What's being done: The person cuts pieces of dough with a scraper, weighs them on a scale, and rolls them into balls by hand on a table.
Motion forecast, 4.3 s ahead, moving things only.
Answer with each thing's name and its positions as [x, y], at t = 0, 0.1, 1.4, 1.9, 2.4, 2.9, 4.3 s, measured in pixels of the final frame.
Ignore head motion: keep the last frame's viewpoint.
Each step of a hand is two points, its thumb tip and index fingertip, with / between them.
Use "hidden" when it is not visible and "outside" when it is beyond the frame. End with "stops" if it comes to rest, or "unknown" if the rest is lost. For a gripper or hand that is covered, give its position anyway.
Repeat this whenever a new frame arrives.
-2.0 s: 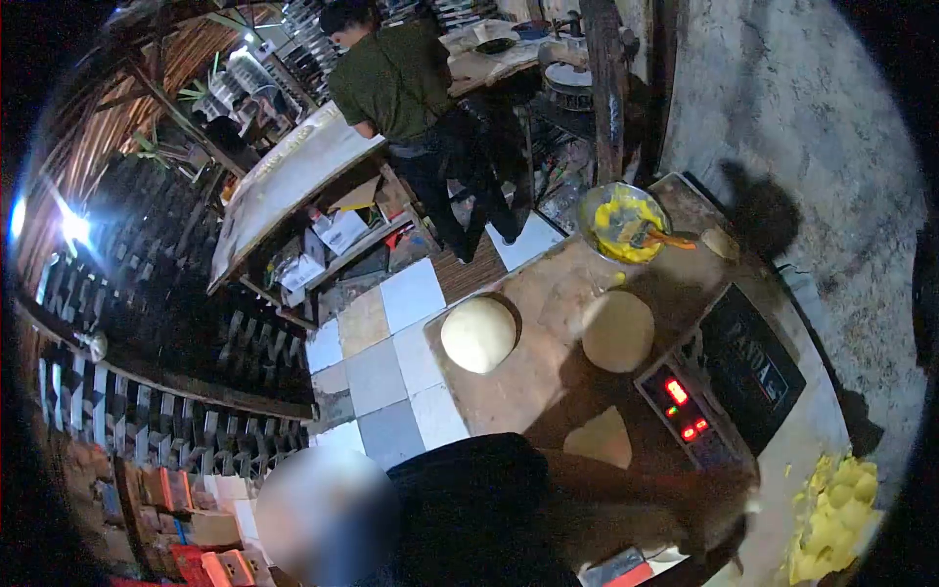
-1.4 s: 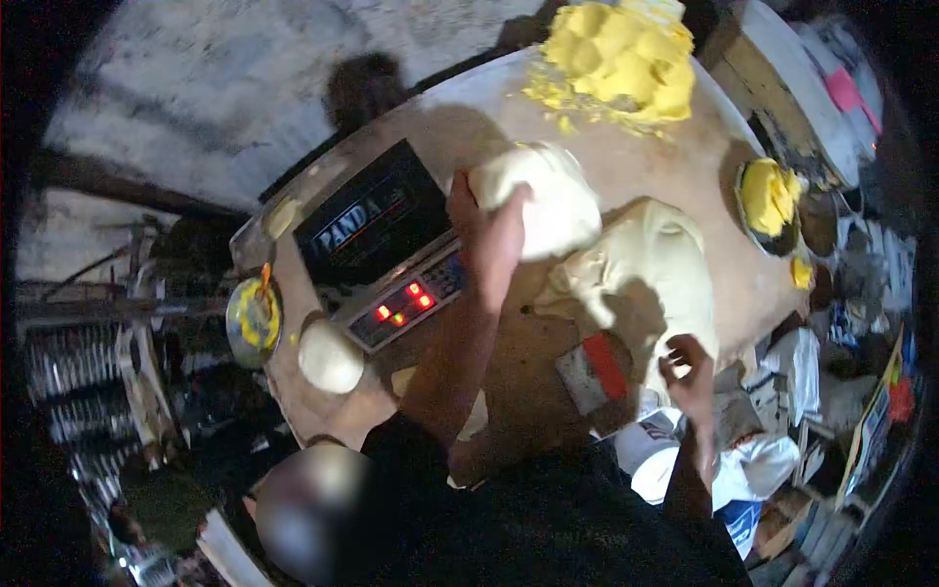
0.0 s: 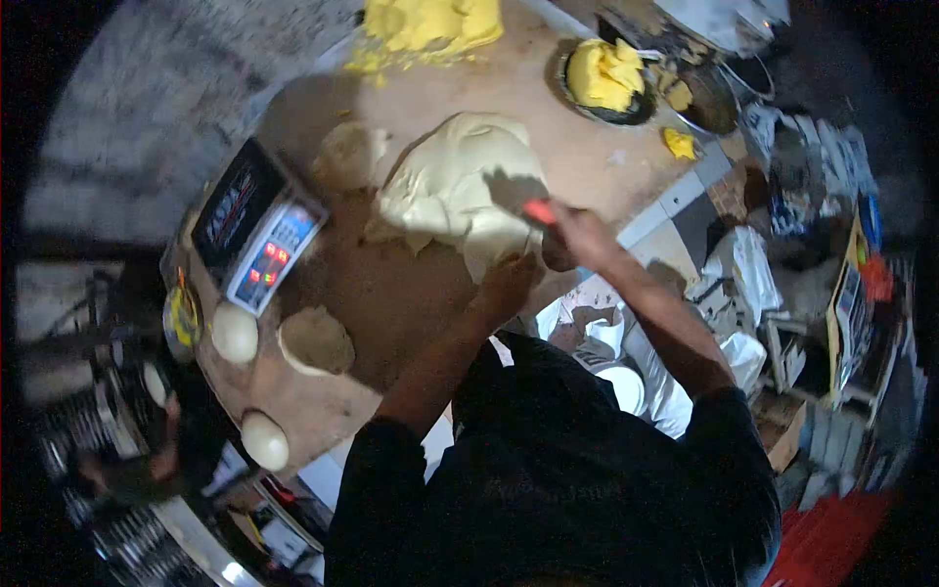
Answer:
red-handled dough scraper: [538, 216] [514, 234] [443, 261] [443, 281] [491, 269] [454, 272] [507, 255]
rounded dough portion: hidden hidden [309, 310] [224, 213] stops
left hand: [526, 284]/[534, 277] [508, 304]/[514, 296] [296, 335]/[276, 313] [224, 216]/[204, 191] [362, 230]/[354, 223] [378, 288]/[378, 286] [412, 244]/[407, 242]
right hand: [569, 238]/[559, 210] [548, 247]/[530, 222] [457, 265]/[437, 241] [426, 289]/[433, 267] [481, 277]/[493, 254] [447, 271]/[448, 246] [493, 262]/[511, 246]

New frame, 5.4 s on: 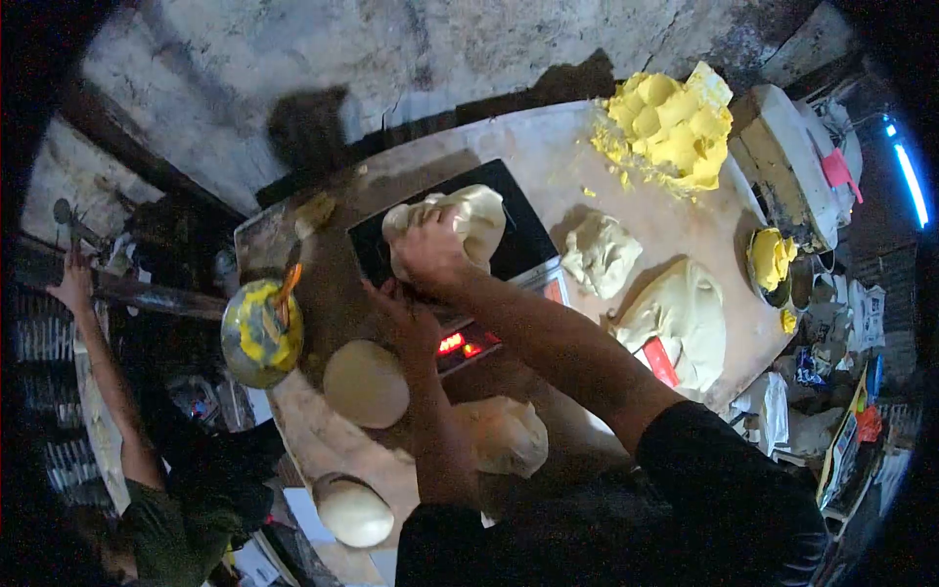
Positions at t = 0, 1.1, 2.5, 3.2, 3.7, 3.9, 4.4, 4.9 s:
red-handled dough scraper: [654, 362] [654, 362] [748, 342] [706, 378] [668, 373] [660, 375] [669, 404] [710, 411]
rounded dough portion: [448, 230] [753, 346] stops
folded dough portion: hidden hidden hidden hidden [643, 423] [651, 448] [488, 250] [459, 238]
left hand: [419, 295]/[378, 273] [700, 331]/[698, 310] [716, 371]/[717, 361] [659, 438]/[661, 412] [661, 461]/[665, 439] [666, 482]/[669, 462] [518, 283]/[507, 244] [569, 311]/[550, 282]
right hand: [418, 243]/[402, 212] [769, 354]/[783, 340] [756, 357]/[755, 351] [713, 388]/[704, 374] [678, 375]/[665, 360] [679, 383]/[665, 371] [674, 412]/[683, 393] [708, 421]/[720, 404]

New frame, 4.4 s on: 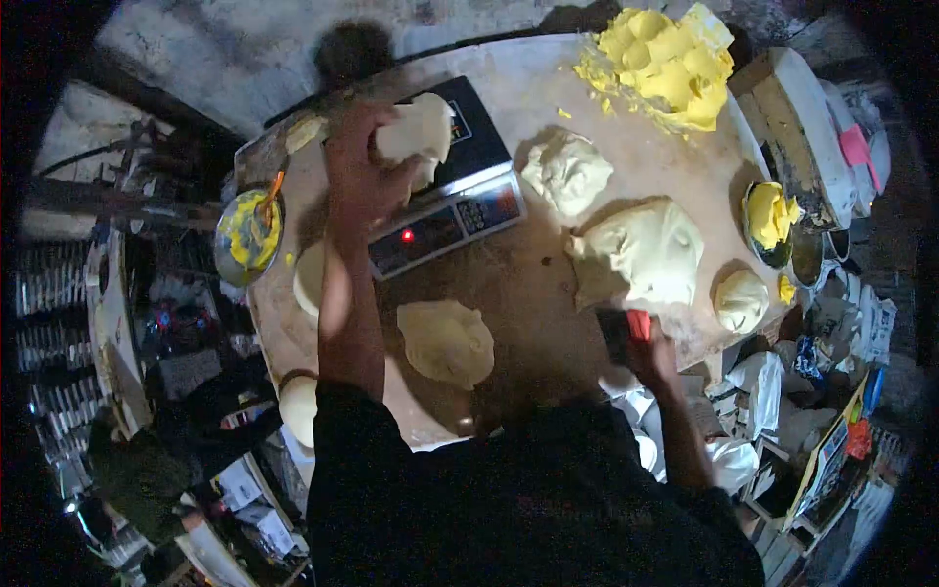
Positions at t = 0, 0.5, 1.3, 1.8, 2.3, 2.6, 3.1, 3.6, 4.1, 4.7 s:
red-handled dough scraper: [625, 332] [679, 356] [591, 280] [573, 263] [654, 329] [694, 354] [560, 260] [593, 301] [686, 335] [509, 256]
dough strip: hidden hidden [568, 309] [442, 149] hidden hidden hidden hidden hidden hidden
left hand: [419, 154]/[397, 115] [497, 201]/[477, 170] [568, 326]/[555, 316] [417, 151]/[427, 145] [590, 261]/[580, 236] [584, 300]/[571, 297] [528, 285]/[520, 281] [390, 176]/[377, 174] [590, 290]/[578, 277] [397, 184]/[382, 183]
right hand: [628, 342]/[641, 322] [671, 363]/[687, 347] [594, 300]/[599, 274] [576, 283]/[578, 254] [646, 329]/[658, 319] [679, 347]/[692, 332] [551, 266]/[558, 253] [593, 303]/[605, 285] [671, 333]/[692, 320] [505, 265]/[525, 231]

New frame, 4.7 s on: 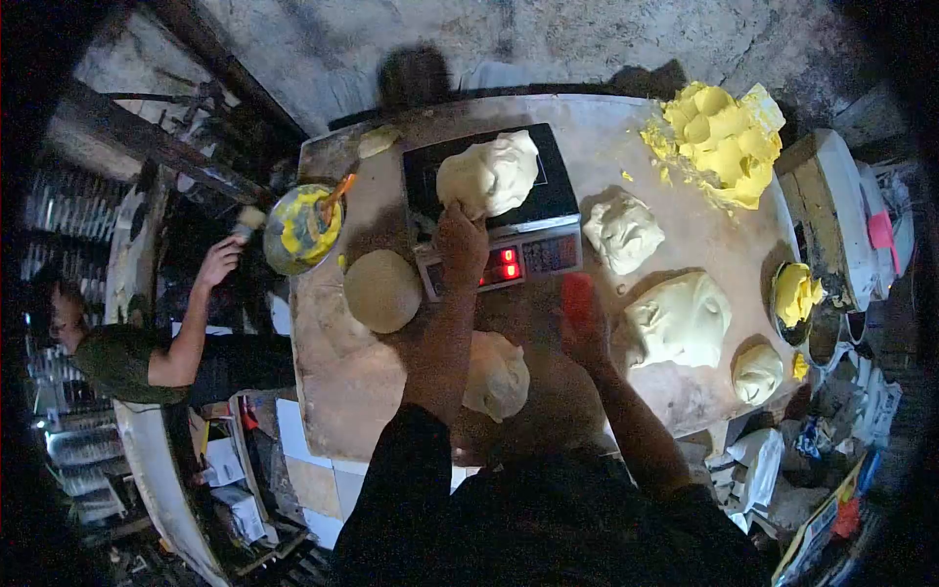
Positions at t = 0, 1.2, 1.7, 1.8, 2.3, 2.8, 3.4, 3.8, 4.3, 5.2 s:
red-handled dough scraper: [572, 301] [750, 430] [669, 357] [624, 308] [448, 201] [715, 399] [671, 385] hidden hidden [689, 386]
folded dough portion: [489, 175] [489, 175] [489, 175] [489, 175] [489, 175] [489, 175] [489, 175] [479, 168] [522, 292] [477, 428]
left hand: [474, 213]/[459, 210] [649, 366]/[642, 347] [449, 218]/[442, 220] [446, 202]/[436, 202] [413, 203]/[411, 206] [673, 344]/[665, 319] [469, 264]/[435, 243] [444, 202]/[418, 185] [470, 261]/[465, 219] [614, 335]/[615, 298]
right hand: [561, 309]/[584, 281] [744, 426]/[757, 423] [654, 358]/[668, 343] [617, 322]/[638, 304] [458, 225]/[475, 196] [710, 393]/[720, 388] [643, 308]/[656, 287] [465, 178]/[461, 148] [580, 246]/[600, 222] [670, 393]/[706, 382]

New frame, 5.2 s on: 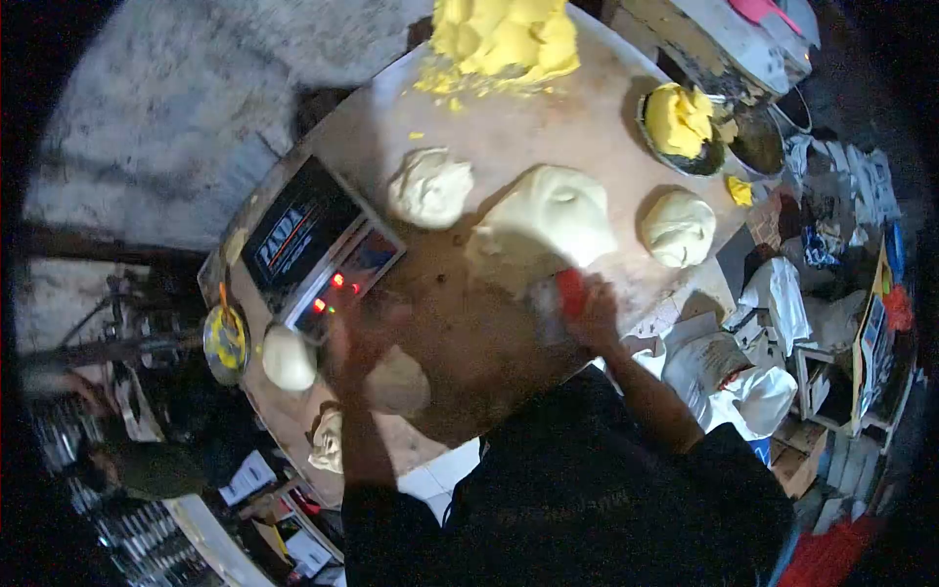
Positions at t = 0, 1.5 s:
red-handled dough scraper: [560, 298] [572, 327]
left hand: [394, 311]/[369, 282] [511, 292]/[480, 255]
right hand: [564, 310]/[603, 276] [581, 337]/[583, 308]

